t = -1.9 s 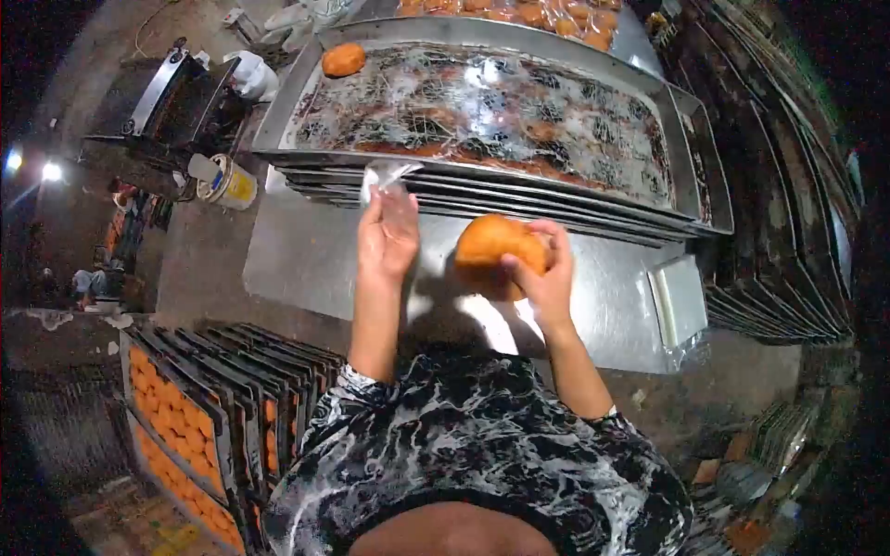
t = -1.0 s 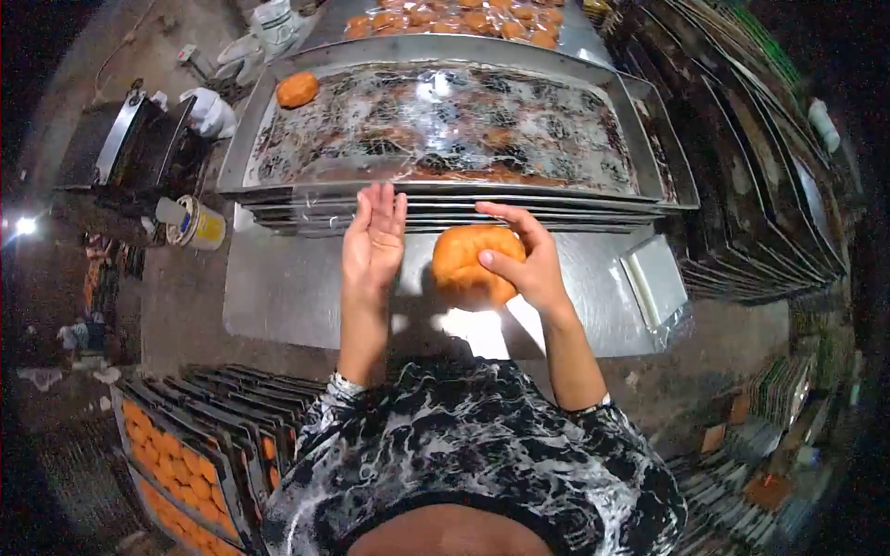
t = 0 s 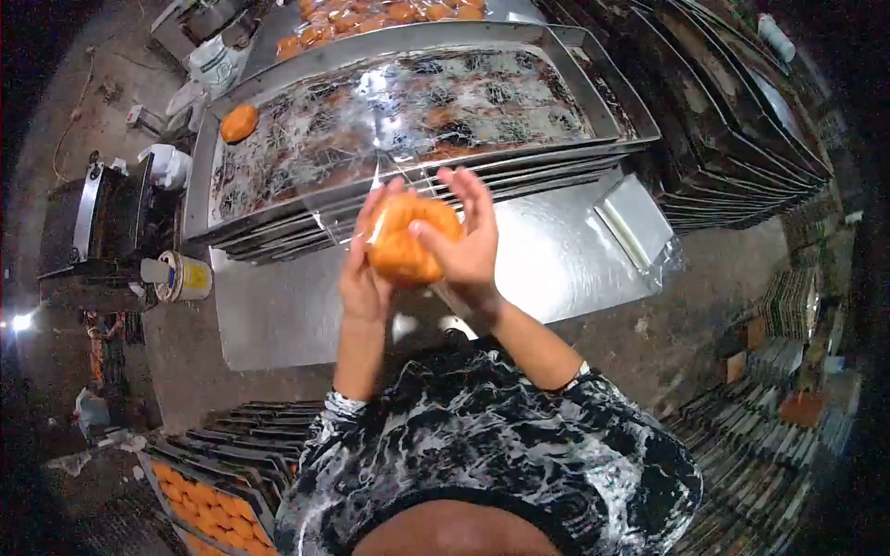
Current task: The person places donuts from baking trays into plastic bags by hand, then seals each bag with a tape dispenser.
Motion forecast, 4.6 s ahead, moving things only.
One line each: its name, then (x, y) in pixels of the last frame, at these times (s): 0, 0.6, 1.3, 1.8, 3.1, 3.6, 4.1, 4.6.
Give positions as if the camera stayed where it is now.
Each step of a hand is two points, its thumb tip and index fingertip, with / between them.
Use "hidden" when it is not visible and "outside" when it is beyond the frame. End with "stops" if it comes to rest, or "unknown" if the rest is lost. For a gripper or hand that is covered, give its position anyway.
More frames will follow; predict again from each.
large golden donut: (412, 239) (417, 251) (402, 216) outside hidden hidden hidden hidden
clear plastic bag: (364, 195) (389, 191) (374, 188) outside hidden hidden hidden hidden
round golden donut: (239, 124) (239, 124) (239, 124) (239, 124) (239, 124) (230, 129) (210, 256) (372, 223)
clear plastic bag: hidden hidden hidden hidden (234, 220) (178, 272) (184, 290) (334, 218)
thin stack of plastic bags: (430, 319) (430, 319) (430, 319) (430, 319) (430, 319) (430, 319) (430, 319) (436, 280)
left hand: (348, 233)/(381, 187) (383, 204)/(412, 185) (387, 217)/(396, 184) (473, 302)/(470, 287) (257, 261)/(237, 247) (169, 290)/(173, 286) (184, 310)/(185, 298) (335, 215)/(356, 178)
right hand: (415, 226)/(455, 170) (420, 230)/(455, 163) (410, 203)/(439, 173) (359, 87)/(363, 51) (241, 221)/(242, 219) (206, 165)/(198, 122) (186, 275)/(150, 274) (390, 240)/(378, 201)

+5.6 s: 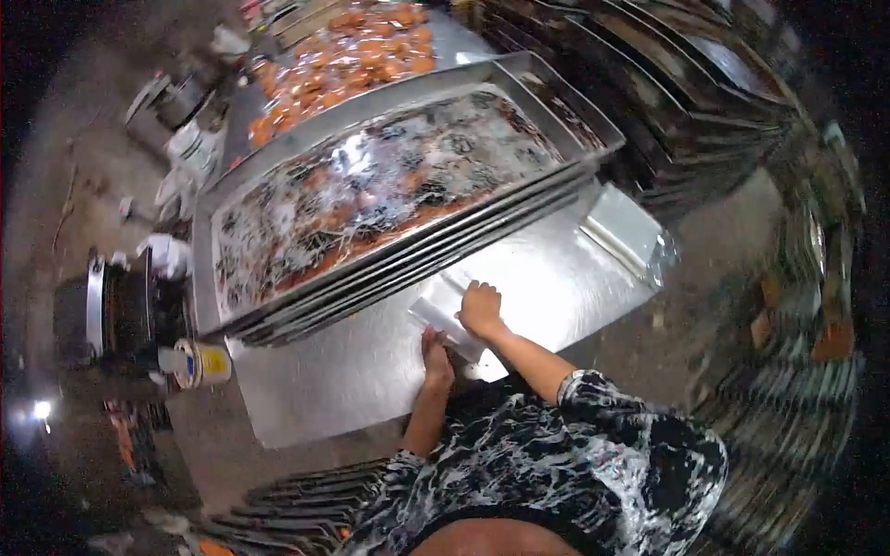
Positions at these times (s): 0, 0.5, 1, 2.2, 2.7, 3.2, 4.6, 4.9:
thin stack of plastic bags: (448, 314) (467, 338) (708, 286) (657, 243) hidden hidden hidden hidden
thick pack of plastic bags: (627, 232) (627, 232) (639, 235) (620, 231) (615, 240) (604, 237) hidden hidden
left hand: (437, 330)/(440, 327) (456, 330)/(451, 330) (681, 276)/(669, 245) (669, 257)/(666, 257) (614, 259)/(595, 248) (620, 244)/(614, 246) (435, 326)/(454, 326) (384, 334)/(411, 327)
right hand: (457, 312)/(476, 291) (474, 313)/(475, 307) (709, 301)/(704, 302) (658, 286)/(657, 275) (663, 276)/(671, 262) (643, 247)/(636, 242) (523, 232)/(501, 248) (487, 246)/(466, 247)

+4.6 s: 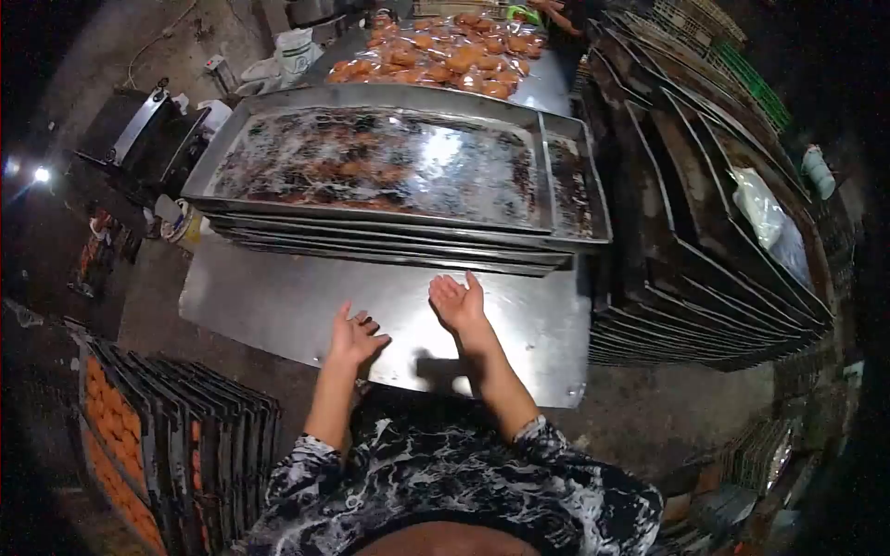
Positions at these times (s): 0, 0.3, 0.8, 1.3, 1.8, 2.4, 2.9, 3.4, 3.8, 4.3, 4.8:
stack of empty metal baking trays: (389, 170) (389, 170) (381, 171) (376, 195) (350, 187) (349, 172) (336, 116) (289, 103) (240, 150) (211, 170) (157, 158)
left hand: (347, 300)/(368, 313) (315, 286)/(342, 296) (321, 255)/(347, 236) (325, 267)/(325, 260) (369, 207)/(370, 200) (362, 193)/(358, 183) (329, 142)/(328, 135) (239, 135)/(238, 117) (154, 189)/(154, 176) (151, 160)/(149, 152) (148, 110)/(144, 105)
right hand: (468, 271)/(445, 275) (441, 269)/(425, 259) (442, 262)/(429, 256) (402, 267)/(387, 257) (361, 214)/(348, 204) (396, 149)/(388, 138) (341, 108)/(330, 106) (253, 108)/(239, 113) (165, 161)/(156, 164) (158, 143)/(154, 141) (143, 113)/(142, 107)

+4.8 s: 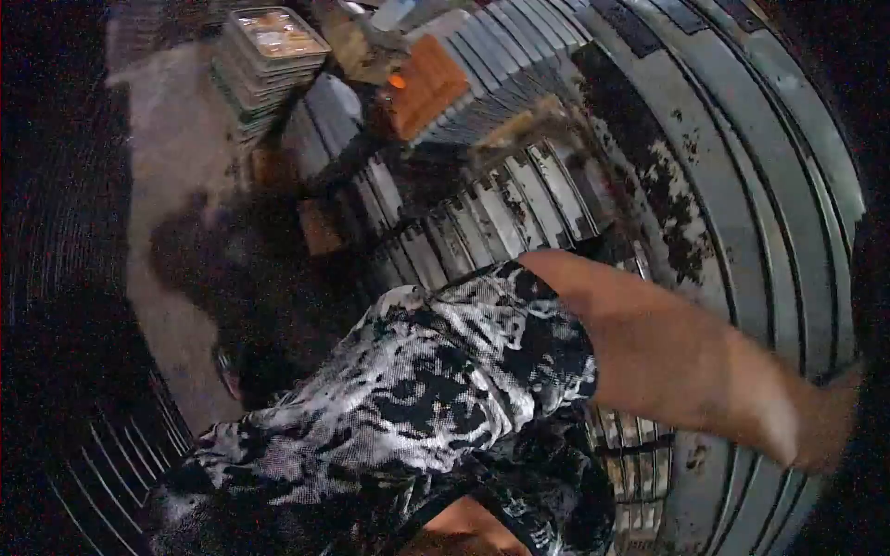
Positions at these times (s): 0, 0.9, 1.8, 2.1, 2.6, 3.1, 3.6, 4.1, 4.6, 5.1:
stack of empty metal baking trays: (730, 222) (642, 25) (610, 233) (588, 291) (588, 243) hidden hidden hidden hidden hidden

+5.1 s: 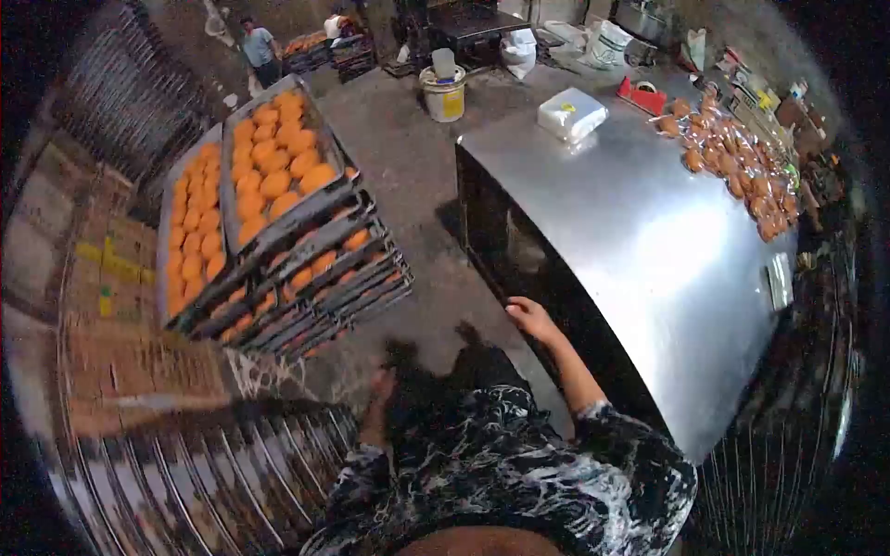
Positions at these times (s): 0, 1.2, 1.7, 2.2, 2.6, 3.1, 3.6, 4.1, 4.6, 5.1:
donut in a clear bag: hidden hidden (696, 91) (696, 91) (696, 91) (696, 91) (696, 91) (697, 91) (683, 86) (673, 63)
left hand: (399, 364)/(396, 368) (404, 151)/(405, 159) (433, 119)/(430, 127) (527, 41)/(543, 56) (583, 25)/(588, 24) (565, 41)/(563, 43) (625, 25)/(626, 27) (662, 51)/(667, 50) stops
right hand: (509, 309)/(509, 301) (577, 115)/(579, 126) (569, 102)/(569, 110) (527, 32)/(536, 33) (570, 70)/(572, 82) (592, 32)/(597, 38) (675, 59)/(675, 63) (697, 84)/(695, 91) (682, 82)/(690, 88) (669, 57)/(681, 63)

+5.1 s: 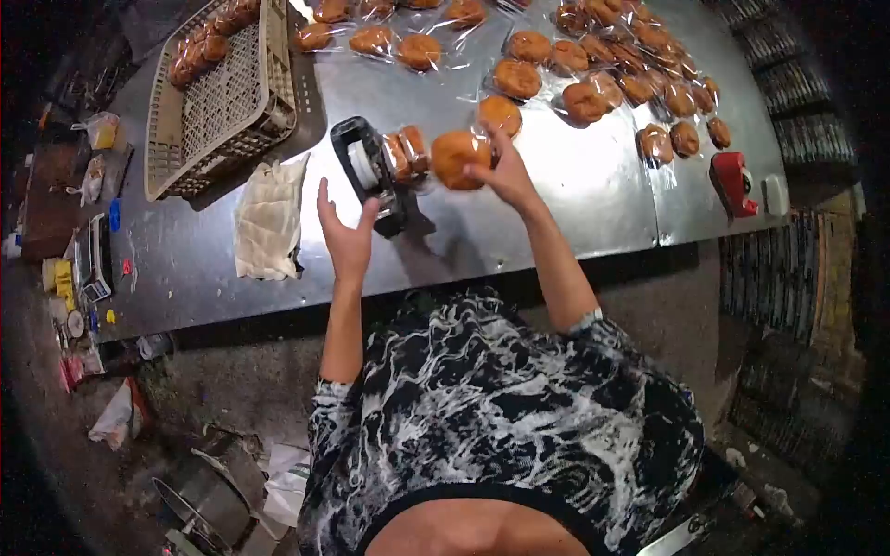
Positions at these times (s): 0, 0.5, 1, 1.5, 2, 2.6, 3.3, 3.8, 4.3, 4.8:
donut in a clear bag: (460, 158) (445, 232) (432, 255) (384, 275) (396, 245) (402, 321) (419, 346) (426, 372) (430, 410) (369, 342)
left hand: (376, 199)/(332, 179) (417, 209)/(401, 190) (431, 250)/(413, 210) (396, 292)/(376, 237) (348, 263)/(306, 233) (391, 317)/(373, 272) (343, 297)/(371, 288) (396, 362)/(375, 318) (418, 371)/(429, 377) (316, 325)/(326, 326)
right hand: (463, 171)/(475, 124) (454, 236)/(466, 184) (450, 228)/(438, 196) (376, 210)/(380, 159) (370, 297)/(379, 224) (422, 289)/(410, 253) (434, 311)/(422, 298) (420, 348)/(399, 333) (437, 429)/(445, 389) (432, 299)/(444, 311)

